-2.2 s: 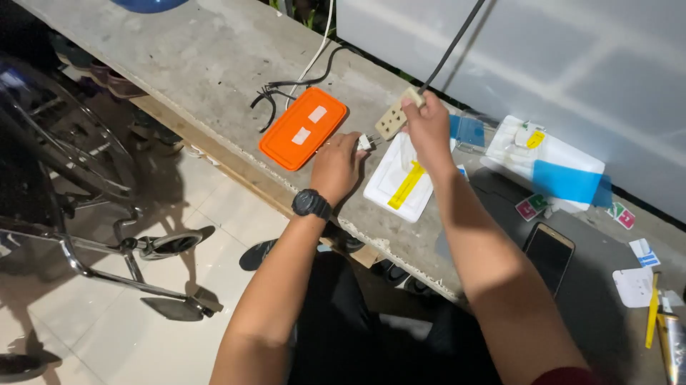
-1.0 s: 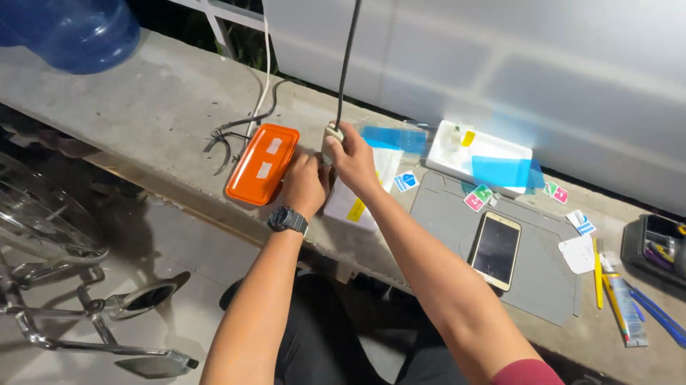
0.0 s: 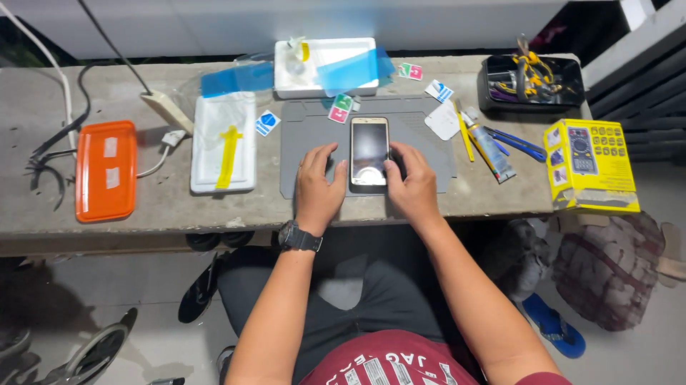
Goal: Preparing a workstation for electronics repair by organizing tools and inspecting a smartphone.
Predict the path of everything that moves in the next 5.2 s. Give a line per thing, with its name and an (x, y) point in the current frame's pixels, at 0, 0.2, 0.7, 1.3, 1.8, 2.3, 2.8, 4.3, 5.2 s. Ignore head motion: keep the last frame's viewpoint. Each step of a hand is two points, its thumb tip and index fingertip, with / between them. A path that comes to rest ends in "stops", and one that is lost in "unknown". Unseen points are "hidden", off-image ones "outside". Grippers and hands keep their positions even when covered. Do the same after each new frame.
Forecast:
gold smartphone: (369, 154) (370, 153) (368, 148) (339, 149) (337, 162) (334, 164) (337, 169) (322, 171) (325, 174)
black phone case: (369, 156) (370, 155) (368, 148) (339, 149) (336, 163) (333, 165) (337, 171) (321, 173) (327, 175)
left hand: (343, 163)/(336, 145) (346, 165)/(344, 146) (353, 167)/(347, 145) (312, 145)/(350, 140) (308, 152)/(339, 138) (319, 159)/(327, 140) (337, 152)/(314, 153) (294, 144)/(286, 152) (298, 150)/(303, 151)
right hand: (388, 162)/(389, 145) (394, 159)/(388, 144) (382, 169)/(383, 138) (338, 193)/(333, 178) (389, 166)/(385, 159) (362, 186)/(361, 182) (382, 194)/(379, 186) (360, 198)/(352, 188) (366, 203)/(353, 196)

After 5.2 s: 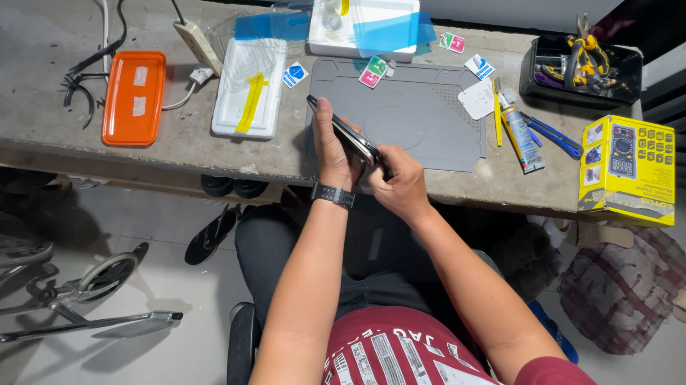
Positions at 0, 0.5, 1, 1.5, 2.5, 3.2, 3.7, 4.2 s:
black phone case: (347, 129) (345, 124) (380, 103) (437, 99) stops
left hand: (322, 100)/(327, 105) (370, 129)/(357, 117) (357, 132)/(362, 127) (306, 112)/(345, 104) (328, 124)/(334, 109) (340, 126)/(335, 117) (345, 128)/(332, 114) (347, 130)/(331, 112)
right hand: (381, 166)/(369, 155) (383, 160)/(371, 145) (399, 138)/(397, 132) (461, 119)/(476, 111) (361, 147)/(357, 137) (364, 163)/(365, 141) (372, 161)/(373, 146) (372, 160)/(371, 146)

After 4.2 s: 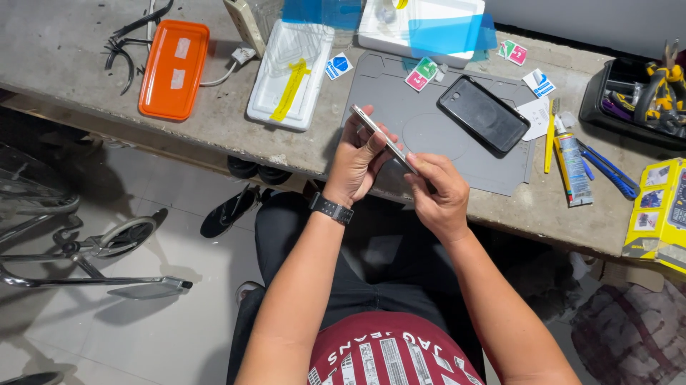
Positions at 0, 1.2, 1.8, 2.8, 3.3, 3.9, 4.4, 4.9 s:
gold smartphone: (384, 139) (386, 143) (388, 143) (391, 144) (391, 143) (387, 151) stops
left hand: (384, 134)/(369, 111) (400, 143)/(379, 105) (401, 144)/(380, 103) (404, 142)/(384, 106) (408, 147)/(375, 100) (407, 159)/(380, 99) stops
right hand: (406, 171)/(409, 156) (409, 149)/(403, 130) (408, 149)/(404, 129) (412, 147)/(409, 128) (412, 139)/(407, 129) (398, 136)/(400, 137) (404, 142)/(406, 142) (406, 142)/(405, 142)

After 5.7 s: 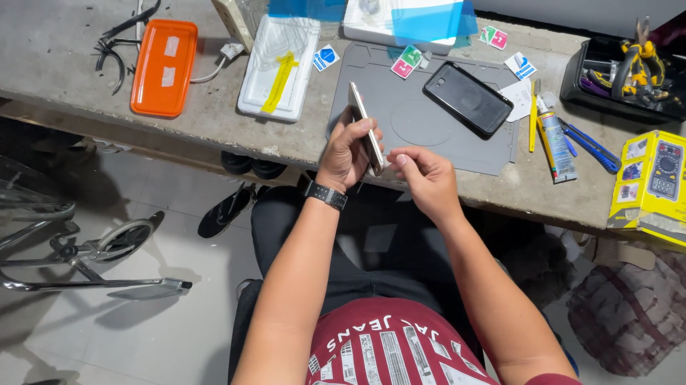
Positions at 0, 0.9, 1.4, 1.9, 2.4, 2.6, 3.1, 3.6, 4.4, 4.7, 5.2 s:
gold smartphone: (367, 127) (354, 127) (357, 127) (361, 129) (370, 133) (373, 134) (373, 136) (373, 141) (365, 122) (361, 124) (385, 111)
left hand: (370, 121)/(362, 107) (354, 122)/(349, 96) (362, 125)/(350, 93) (322, 104)/(385, 92) (366, 118)/(390, 100) (372, 121)/(392, 102) (378, 139)/(393, 105) (383, 139)/(394, 111) (361, 109)/(355, 96) (337, 103)/(373, 95) (363, 95)/(391, 91)
right hand: (400, 157)/(391, 152) (365, 166)/(374, 151) (370, 169)/(377, 161) (355, 183)/(372, 158) (399, 155)/(402, 140) (397, 154)/(394, 151) (396, 155)/(391, 155) (393, 163)/(383, 166) (369, 162)/(373, 148) (399, 150)/(394, 146) (417, 136)/(410, 130)

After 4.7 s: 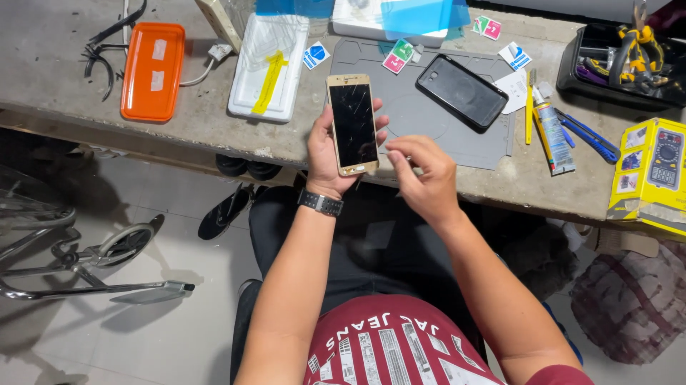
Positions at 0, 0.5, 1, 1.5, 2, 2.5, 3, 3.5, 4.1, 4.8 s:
gold smartphone: (353, 124) (376, 109) (375, 111) (375, 111) (376, 110) (362, 108) (344, 112) (361, 108) (392, 120) (395, 121)
left hand: (328, 104)/(364, 94) (354, 94)/(382, 90) (352, 96)/(370, 94) (351, 95)/(368, 92) (352, 91)/(371, 92) (328, 93)/(365, 78) (310, 96)/(375, 84) (349, 99)/(369, 84) (408, 122)/(368, 75) (411, 124)/(368, 75)
right hand: (392, 150)/(386, 146) (411, 135)/(404, 128) (407, 141)/(402, 130) (406, 146)/(403, 130) (407, 146)/(406, 129) (402, 148)/(396, 135) (404, 146)/(397, 139) (404, 146)/(398, 139) (413, 158)/(406, 139) (416, 161)/(407, 142)

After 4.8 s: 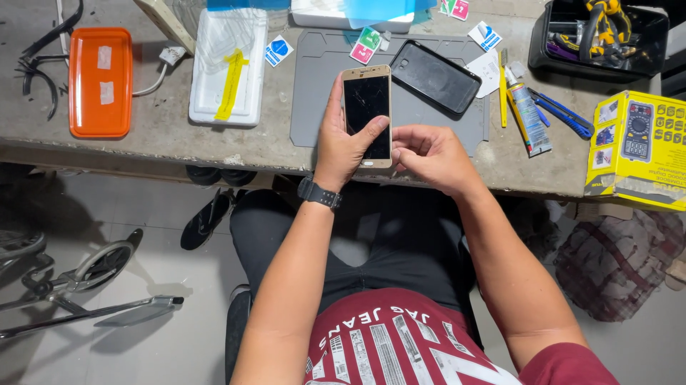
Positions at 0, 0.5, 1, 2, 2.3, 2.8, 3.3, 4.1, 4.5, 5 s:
left hand: (385, 118)/(335, 70) (390, 120)/(339, 73) (363, 115)/(332, 79) (364, 115)/(346, 94) (362, 119)/(348, 97) (354, 119)/(346, 104) (360, 128)/(358, 115) stops
right hand: (394, 156)/(382, 137) (400, 151)/(386, 140) (405, 135)/(399, 128) (409, 132)/(399, 129) (414, 131)/(403, 127) (560, 51)/(555, 43) (541, 49)/(535, 50) (542, 58)/(542, 58) (567, 23)/(556, 22) (593, 41)/outside

